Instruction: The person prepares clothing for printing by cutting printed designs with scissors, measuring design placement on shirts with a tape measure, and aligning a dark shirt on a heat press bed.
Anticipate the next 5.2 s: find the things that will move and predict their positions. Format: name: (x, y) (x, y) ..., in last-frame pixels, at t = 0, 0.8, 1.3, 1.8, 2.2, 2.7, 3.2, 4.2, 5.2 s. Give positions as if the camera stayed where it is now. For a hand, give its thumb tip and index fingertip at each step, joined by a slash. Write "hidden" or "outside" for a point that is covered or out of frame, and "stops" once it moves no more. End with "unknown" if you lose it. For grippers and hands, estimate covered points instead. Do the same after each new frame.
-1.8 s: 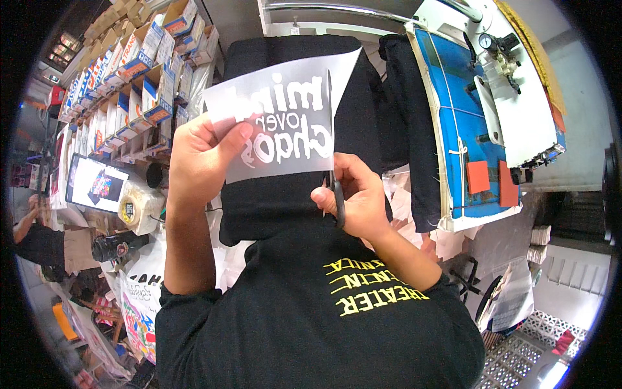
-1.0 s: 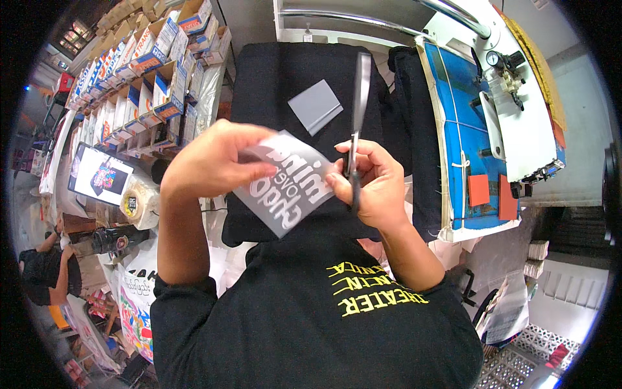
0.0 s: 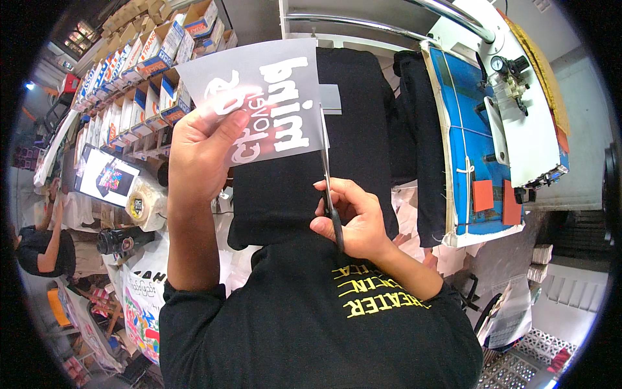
"mind over chaos" transfer film: (259, 102) (266, 112) (284, 133) (298, 168) (264, 87) (270, 91) (269, 88) (287, 129) (265, 80)
black-handled scissors: (328, 180) (330, 176) (344, 171) (382, 142) (359, 155) (327, 174) (327, 170) (351, 153) (328, 174)
left hand: (239, 113)/(252, 93) (251, 121)/(262, 105) (271, 141)/(282, 125) (282, 157)/(292, 140) (248, 97)/(264, 85) (250, 100)/(267, 85) (250, 99)/(264, 84) (279, 135)/(293, 126) (249, 102)/(262, 77)
right hand: (307, 229)/(316, 188) (309, 218)/(319, 186) (315, 196)/(326, 166) (338, 172)/(353, 143) (332, 198)/(345, 158) (307, 225)/(317, 181) (309, 217)/(318, 183) (319, 195)/(335, 163) (305, 224)/(312, 178)

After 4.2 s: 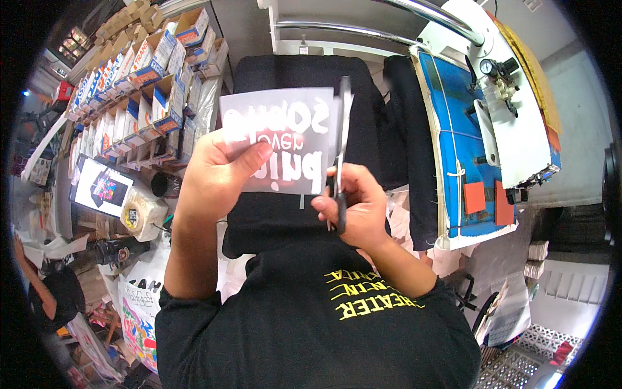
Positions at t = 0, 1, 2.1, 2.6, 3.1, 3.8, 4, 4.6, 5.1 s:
"mind over chaos" transfer film: (277, 141) (254, 94) (268, 122) (266, 156) (275, 182) (373, 166) (389, 164) (347, 147) (362, 148)
black-handled scissors: (340, 162) (318, 184) (325, 173) (341, 171) hidden hidden hidden hidden hidden
rectangular gray film offcut: (323, 107) (323, 107) (323, 107) (323, 107) (323, 107) (311, 106) (356, 166) (281, 264) hidden
left hand: (269, 148)/(282, 138) (238, 116)/(251, 90) (256, 147)/(268, 116) (260, 168)/(269, 152) (274, 181)/(274, 176) (320, 130)/(311, 107) (353, 219)/(357, 183) (280, 277)/(281, 275) (254, 271)/(251, 263)
right hand: (310, 204)/(325, 172) (297, 233)/(303, 188) (300, 213)/(311, 179) (325, 203)/(336, 178) (574, 119)/(572, 118) (393, 170)/(391, 167) (411, 167)/(408, 164) (368, 150)/(369, 148) (379, 162)/(378, 161)

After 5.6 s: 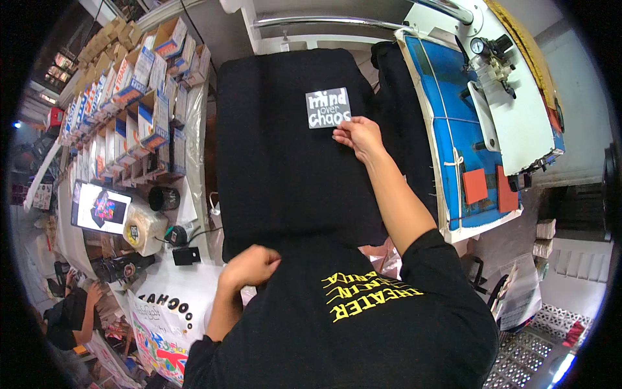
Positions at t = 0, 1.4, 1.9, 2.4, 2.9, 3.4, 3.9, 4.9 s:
"mind over chaos" transfer film: (328, 108) (320, 100) stops
left hand: (278, 266)/(276, 265) (308, 135)/(308, 115) stops
right hand: (343, 123)/(342, 120) (333, 136)/(338, 118) (333, 137)/(337, 119) (370, 102)/(359, 108) (391, 98)/(385, 94) (336, 137)/(342, 115) stops

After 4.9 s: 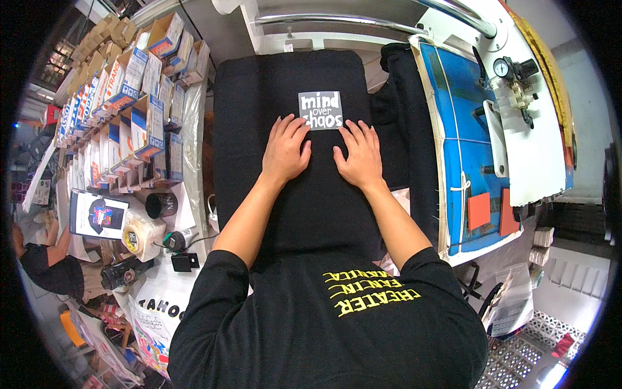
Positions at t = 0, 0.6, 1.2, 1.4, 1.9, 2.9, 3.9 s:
black, teal and orange tape measure: (175, 241) (175, 241) (172, 235) (173, 231) (294, 232) (294, 223) (244, 210)
right hand: (339, 148)/(344, 127) (353, 124)/(357, 116) (342, 190)/(343, 183) (333, 200)/(334, 195) (311, 211)/(303, 209) (312, 208)/(306, 200) (397, 147)/(398, 137)

